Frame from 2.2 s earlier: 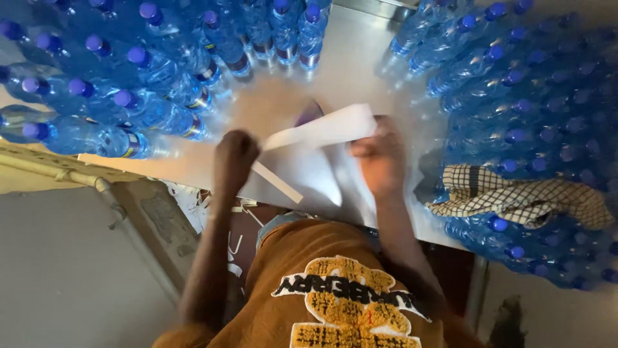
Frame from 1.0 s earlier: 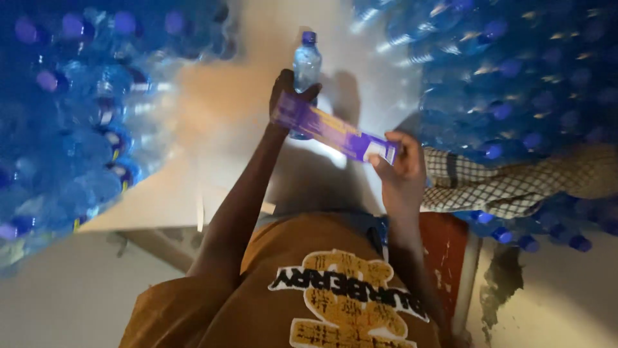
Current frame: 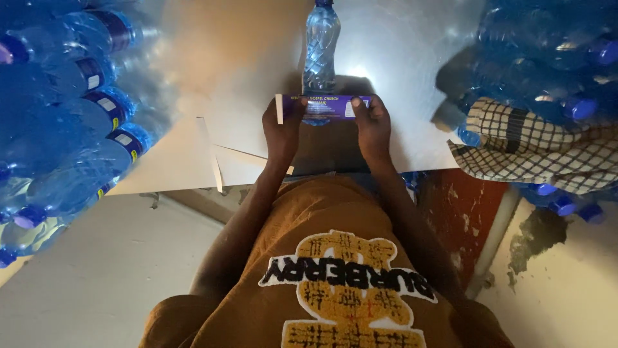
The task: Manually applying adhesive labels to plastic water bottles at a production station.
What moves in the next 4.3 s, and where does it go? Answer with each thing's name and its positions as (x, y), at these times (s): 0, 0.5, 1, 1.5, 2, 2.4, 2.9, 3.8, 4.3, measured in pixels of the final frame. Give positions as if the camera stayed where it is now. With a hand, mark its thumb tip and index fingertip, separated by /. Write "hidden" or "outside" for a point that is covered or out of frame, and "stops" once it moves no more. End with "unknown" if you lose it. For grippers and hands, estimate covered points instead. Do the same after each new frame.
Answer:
clear blue water bottle: (321, 58) (321, 58) (321, 58) (284, 67) (277, 72) (288, 67) (380, 189) (323, 192) (181, 107)
purple adhesive label: (325, 107) (320, 102) (319, 102) (286, 106) (277, 106) (260, 111) (324, 224) (306, 227) hidden
left hand: (308, 98)/(301, 106) (303, 93)/(300, 99) (300, 93)/(297, 99) (286, 114)/(289, 112) (285, 115)/(286, 109) (270, 118)/(262, 83) (332, 206)/(306, 212) (310, 234)/(325, 186) (205, 102)/(189, 94)
right hand: (351, 96)/(351, 104) (348, 87)/(349, 95) (338, 80)/(342, 87) (307, 78)/(304, 84) (285, 116)/(275, 98) (269, 65)/(276, 39) (484, 204)/(407, 155) (311, 221)/(305, 178) (193, 134)/(182, 83)

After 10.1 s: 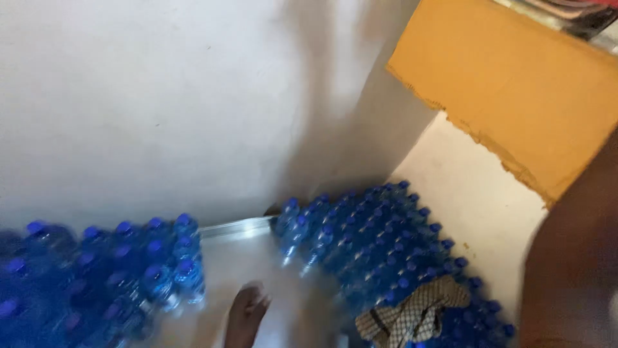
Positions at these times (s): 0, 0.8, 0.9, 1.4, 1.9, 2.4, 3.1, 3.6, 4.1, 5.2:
thick stack of purple labels: hidden (287, 316) (293, 316) outside outside outside outside outside outside outside
left hand: (268, 297)/(256, 307) (259, 317)/(290, 280) (265, 316)/(293, 282) (314, 332)/(342, 328) (322, 335)/(342, 337) (317, 333)/(331, 333) (319, 328)/(327, 329) (325, 330)/(327, 331) (322, 330)/(325, 332) (329, 335)/(321, 333)
right hand: (551, 65)/outside outside/(339, 320) outside/(342, 325) (367, 322)/(375, 291) (357, 319)/(362, 314) (349, 313)/(350, 304) (349, 309)/(349, 298) (349, 309)/(356, 306) (349, 310)/(355, 312) (346, 309)/(357, 314)

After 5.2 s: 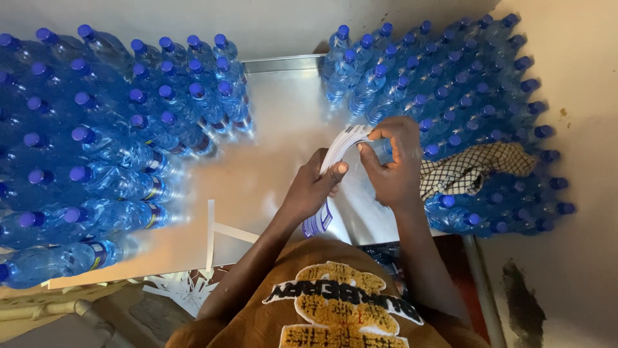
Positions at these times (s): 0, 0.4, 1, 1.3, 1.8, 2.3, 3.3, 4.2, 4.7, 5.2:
thick stack of purple labels: (329, 172) (326, 179) (273, 181) (250, 177) (283, 137) hidden hidden hidden hidden hidden
small bunch of purple labels: hidden hidden (412, 126) (318, 193) (311, 210) (311, 210) (327, 201) (318, 205) (310, 186) (308, 195)
left hand: (344, 160)/(340, 162) (332, 153)/(341, 163) (275, 154)/(279, 159) (255, 159)/(258, 161) (282, 122)/(282, 127) (258, 135)/(270, 135) (320, 214)/(311, 214) (321, 180)/(322, 171) (288, 209)/(284, 206) (286, 188)/(280, 184)
right hand: (363, 137)/(372, 141) (354, 148)/(365, 150) (448, 114)/(443, 123) (329, 175)/(324, 172) (300, 187)/(292, 157) outside (335, 200)/(343, 196) (330, 174)/(325, 169) (332, 188)/(341, 181) (326, 180)/(322, 178)

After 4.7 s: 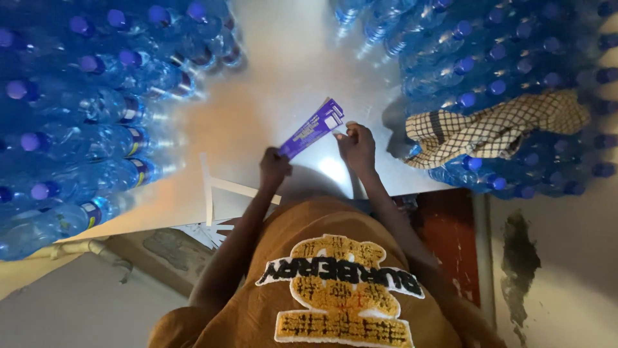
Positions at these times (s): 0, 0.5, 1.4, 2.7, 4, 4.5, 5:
purple adhesive label: hidden (313, 130) (304, 126) (276, 129) (317, 93) (288, 109) (289, 106)
left hand: (286, 157)/(282, 152) (282, 140)/(275, 133) (298, 120)/(295, 116) (205, 134)/(198, 141) (300, 80)/(278, 85) (270, 111)/(265, 107) (272, 109)/(270, 111)
right hand: (336, 134)/(347, 125) (329, 130)/(324, 128) (287, 149)/(301, 113) (299, 128)/(300, 111) (347, 80)/(346, 85) (308, 94)/(310, 95) (308, 88)/(310, 92)

